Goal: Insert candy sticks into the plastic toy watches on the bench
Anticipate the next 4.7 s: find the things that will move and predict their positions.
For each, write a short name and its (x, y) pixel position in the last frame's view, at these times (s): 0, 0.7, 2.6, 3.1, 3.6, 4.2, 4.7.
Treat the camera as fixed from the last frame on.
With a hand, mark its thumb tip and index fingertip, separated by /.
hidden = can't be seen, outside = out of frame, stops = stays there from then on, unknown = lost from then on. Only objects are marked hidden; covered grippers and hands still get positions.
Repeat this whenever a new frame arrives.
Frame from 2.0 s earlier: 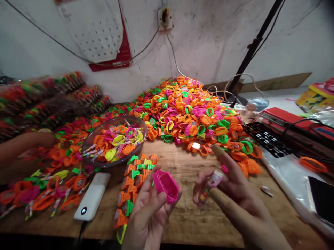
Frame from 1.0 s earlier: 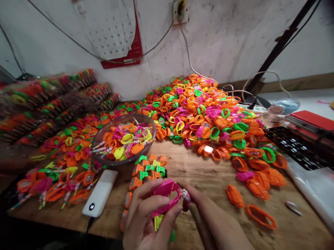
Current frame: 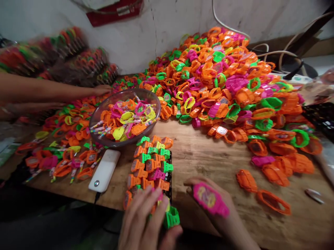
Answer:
pink toy watch: (210, 199) (180, 200) (162, 197) stops
orange toy watch: (246, 181) (246, 181) (246, 181) (246, 181) (246, 181) (256, 183) (219, 184)
right hand: (192, 194)/(184, 187) (172, 194)/(166, 194) (315, 168)/(302, 162) (301, 119)/(301, 111) (288, 121)/(294, 118) unknown

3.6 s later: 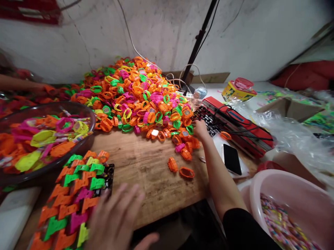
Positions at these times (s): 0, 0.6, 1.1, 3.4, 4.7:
orange toy watch: (173, 165) (177, 171) (125, 182) (135, 198) (114, 199)
left hand: (145, 217)/(143, 190) (173, 177)/(177, 166) (116, 189)/(119, 166) unknown

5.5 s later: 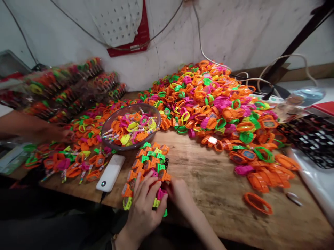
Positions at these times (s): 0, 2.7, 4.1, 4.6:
pink toy watch: (244, 169) (244, 169) (198, 179) (194, 187)
wrapped candy stick: hidden hidden (211, 181) (203, 185)
left hand: (161, 193)/(163, 184) (245, 184)/(251, 173) (198, 185)/(201, 168) (198, 192)/(192, 166)

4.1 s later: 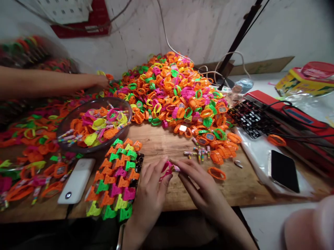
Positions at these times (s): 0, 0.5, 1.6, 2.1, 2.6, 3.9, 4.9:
pink toy watch: (167, 169) (163, 178) (145, 164) (143, 166) (136, 161) (135, 164) (133, 163)
wrapped candy stick: (176, 168) (171, 174) hidden hidden hidden hidden hidden
left hand: (167, 175)/(169, 158) (167, 182)/(159, 158) (135, 157)/(138, 154) (131, 170)/(134, 161) (134, 179)/(133, 172) (127, 154)/(134, 151) (186, 135)/(182, 128)
right hand: (181, 175)/(170, 162) (174, 180)/(173, 166) (139, 170)/(137, 170) (142, 169)/(139, 162) (139, 160)/(135, 155) (136, 164)/(135, 158) (199, 169)/(194, 166)

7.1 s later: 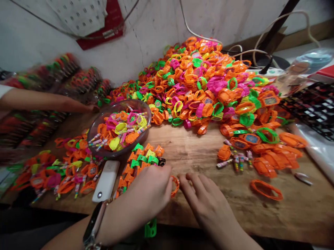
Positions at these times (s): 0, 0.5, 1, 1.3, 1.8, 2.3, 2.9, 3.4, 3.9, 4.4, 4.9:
orange toy watch: (174, 185) (167, 164) (162, 165) (160, 162) (156, 157) (156, 157) (156, 162) (159, 163) (158, 159) (158, 161) (159, 163)
left hand: (170, 175)/(174, 173) (158, 151)/(162, 148) (157, 152)/(161, 150) (154, 159)/(160, 152) (155, 163)/(158, 142) (151, 165)/(157, 141) (148, 160)/(161, 146) (147, 159)/(161, 150) (151, 164)/(159, 149) (151, 156)/(161, 150) (151, 154)/(162, 148)
right hand: (191, 188)/(177, 177) (162, 168)/(162, 168) (162, 167)/(161, 172) (159, 166)/(156, 170) (158, 161)/(162, 161) (161, 161)/(164, 162) (163, 169)/(164, 170) (169, 168)/(167, 168) (164, 171)/(156, 169) (164, 166)/(163, 160) (165, 168)/(167, 164)

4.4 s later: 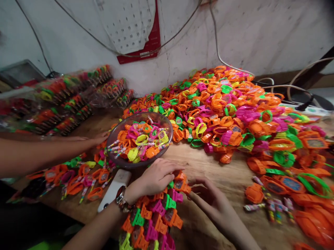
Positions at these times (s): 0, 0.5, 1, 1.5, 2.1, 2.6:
pink toy watch: (167, 242) (167, 242) (185, 244) (206, 247) (217, 245) hidden
orange toy watch: (172, 217) (172, 217) (172, 217) (199, 214) (205, 213) hidden
pink toy watch: (176, 196) (176, 196) (176, 196) (192, 191) (196, 189) hidden
orange toy watch: (181, 184) (182, 186) (178, 180) (191, 180) (194, 178) (199, 179)
black display card of toy watches: (154, 212) (154, 212) (157, 206) (179, 213) (186, 217) (186, 218)
left hand: (174, 175)/(184, 171) (175, 173)/(186, 169) (153, 217)/(154, 187) (160, 213)/(158, 186) (163, 191)/(161, 172) (180, 192)/(161, 169)
right hand: (190, 192)/(187, 184) (191, 194)/(190, 189) (180, 178)/(177, 170) (195, 164)/(188, 157) (206, 168)/(195, 155) (202, 193)/(206, 174)

